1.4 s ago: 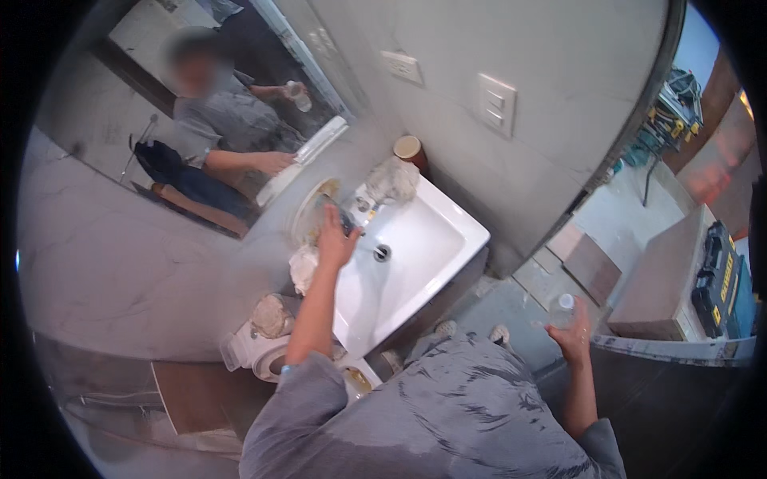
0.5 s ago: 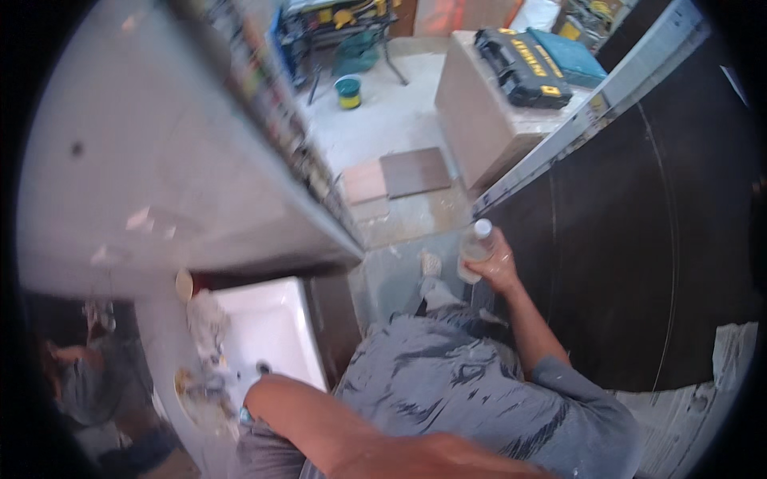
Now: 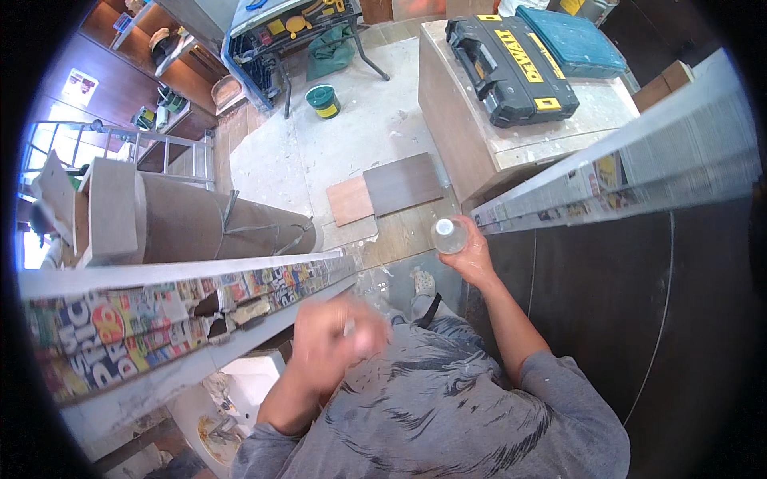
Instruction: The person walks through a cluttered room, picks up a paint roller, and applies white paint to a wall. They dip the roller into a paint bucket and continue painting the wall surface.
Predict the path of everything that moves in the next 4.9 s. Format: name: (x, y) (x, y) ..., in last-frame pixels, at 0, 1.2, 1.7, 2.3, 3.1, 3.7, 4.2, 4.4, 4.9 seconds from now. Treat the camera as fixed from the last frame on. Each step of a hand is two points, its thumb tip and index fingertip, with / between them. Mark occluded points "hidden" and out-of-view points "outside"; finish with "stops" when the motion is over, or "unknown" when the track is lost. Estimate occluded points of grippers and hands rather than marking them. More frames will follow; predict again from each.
clear plastic bottle with white cap: (448, 235) (420, 206) (425, 211) (410, 218) (413, 218) (417, 215) (435, 212) (445, 215) (460, 246)
light and dark plywood boards: (386, 189) (386, 189) (384, 199) (387, 201) (385, 200) (378, 191) (386, 183) (394, 176) (446, 147)
left hand: (377, 330)/(378, 335) (335, 206)/(326, 212) (336, 213)/(322, 211) (335, 200)/(332, 200) (326, 189)/(319, 193) (328, 180)/(323, 182) (346, 168)/(342, 176) (362, 150)/(359, 155) (436, 125)/(432, 117)
right hand: (442, 254)/(453, 221) (416, 213)/(425, 194) (423, 219)/(430, 200) (420, 220)/(411, 211) (411, 203)/(417, 197) (420, 218)/(420, 212) (441, 218)/(441, 215) (451, 225)/(453, 221) (465, 258)/(467, 253)

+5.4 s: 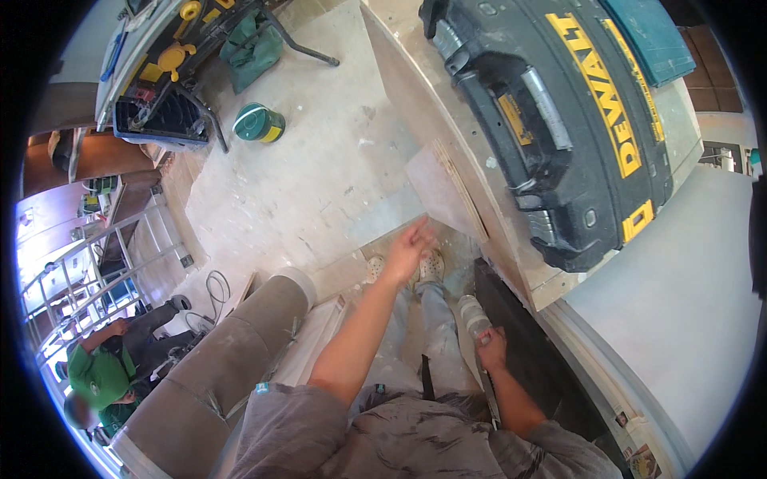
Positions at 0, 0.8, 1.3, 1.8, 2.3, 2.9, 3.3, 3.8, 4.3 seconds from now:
clear plastic bottle with white cap: (475, 319) (445, 291) (372, 197) (300, 66) outside outside outside outside (628, 0)
left hand: (426, 242)/(427, 224) (325, 326)/(321, 331) (271, 287)/(269, 295) (214, 167)/(210, 186) outside unknown
right hand: (481, 341)/(484, 337) (456, 308)/(458, 298) (385, 216)/(385, 202) (303, 76)/(307, 66) outside (452, 4)/(457, 3) outside outside outside/(629, 0)

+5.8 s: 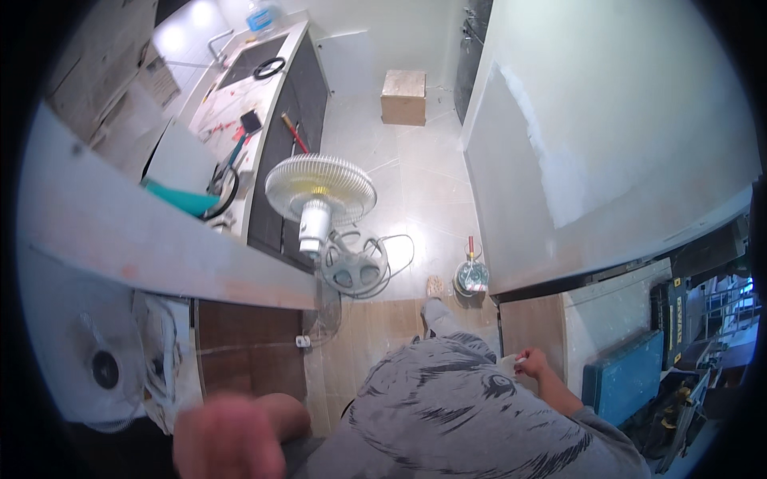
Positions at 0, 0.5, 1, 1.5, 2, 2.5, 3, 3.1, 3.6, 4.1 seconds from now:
clear plastic bottle with white cap: (511, 366) (512, 265) (511, 214) (410, 115) (306, 42) (263, 74) stops
right hand: (516, 373)/(519, 366) (521, 268)/(524, 261) (515, 206)/(516, 201) (464, 115)/(463, 113) (321, 25)/(314, 24) (257, 60)/(253, 61) (272, 56)/(257, 52) (291, 59)/(275, 56) (332, 94)/(317, 98) (365, 89)/(355, 91)

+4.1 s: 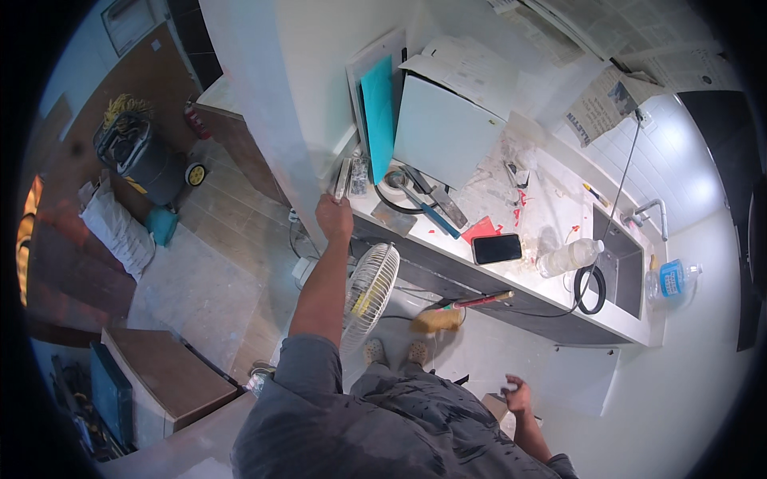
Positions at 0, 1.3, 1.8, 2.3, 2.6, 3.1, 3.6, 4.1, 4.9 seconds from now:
mottled rectangular sanding block: (358, 175) (342, 243) (430, 331) (456, 331) (448, 315) (473, 355) (496, 391) (531, 358) (543, 374)
paintbrush with blue and yellow handle: (596, 194) (596, 194) (596, 194) (596, 194) (596, 194) (596, 194) (611, 205) (646, 298) (696, 317)
left hand: (345, 199)/(336, 200) (337, 252)/(327, 237) (412, 298)/(431, 307) (442, 310)/(459, 317) (430, 303)/(443, 303) (426, 391)/(432, 386) (466, 388)/(474, 382) (513, 342)/(522, 345) (528, 362)/(530, 362)
right hand: (503, 391)/(509, 378) (486, 377)/(488, 364) (480, 391)/(479, 381) (509, 418)/(510, 412) (613, 302)/(613, 301) (588, 209)/(591, 191) (605, 207)/(607, 204) (645, 290)/(642, 294) (686, 316)/(683, 313)

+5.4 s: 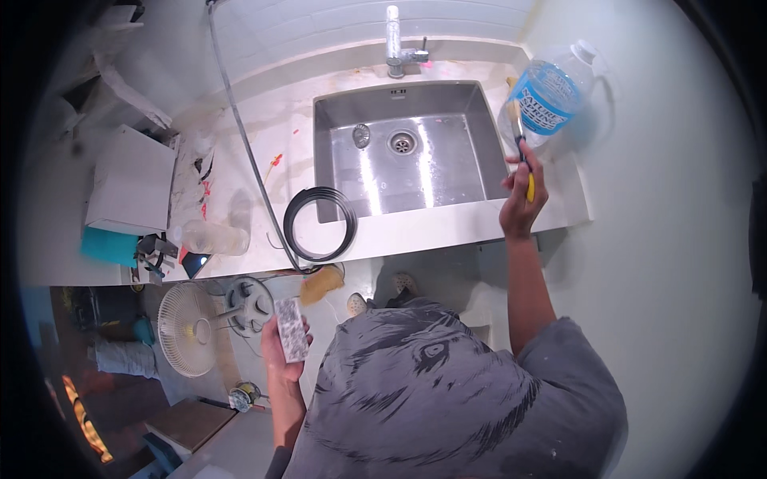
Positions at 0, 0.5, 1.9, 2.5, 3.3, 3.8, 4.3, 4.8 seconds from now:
mottled rectangular sanding block: (291, 329) (369, 209) (406, 204) (410, 211) (399, 208) (401, 219) (353, 264) (275, 367)
paintbrush with blue and yellow handle: (523, 150) (420, 224) (487, 174) (490, 173) (487, 194) (465, 217) (416, 245) (336, 207)
left hand: (275, 314)/(294, 309) (358, 185)/(378, 191) (397, 179)/(418, 185) (400, 184)/(421, 192) (402, 231)/(393, 191) (402, 244)/(394, 205) (367, 288)/(348, 251) (285, 371)/(270, 366)
right hand: (517, 163)/(510, 148) (425, 214)/(425, 222) (475, 171)/(463, 171) (476, 173)/(468, 166) (496, 178)/(472, 185) (469, 205)/(458, 215) (423, 231)/(420, 239) (351, 215)/(347, 204)

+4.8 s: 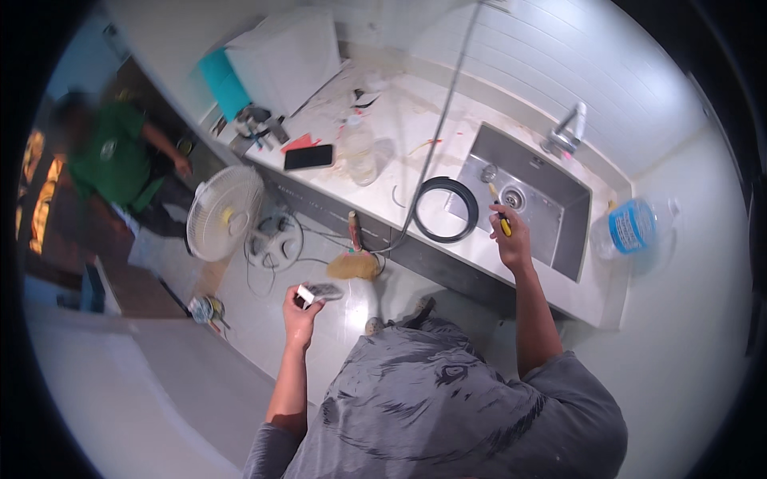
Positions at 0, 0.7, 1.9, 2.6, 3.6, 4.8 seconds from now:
mottled rectangular sanding block: (316, 295) (353, 418) (277, 385) (332, 275) (178, 270) hidden
paintbrush with blue and yellow handle: (497, 204) (469, 114) hidden hidden hidden hidden
left hand: (324, 305)/(312, 291) (350, 418)/(344, 422) (265, 394)/(280, 394) outside (55, 323)/(57, 300) (53, 210)/(60, 207)
right hand: (497, 218)/(496, 208) (465, 128)/(468, 115) (297, 375)/(264, 373) (344, 276)/(335, 271) (182, 273)/(181, 264) (166, 202)/(172, 200)

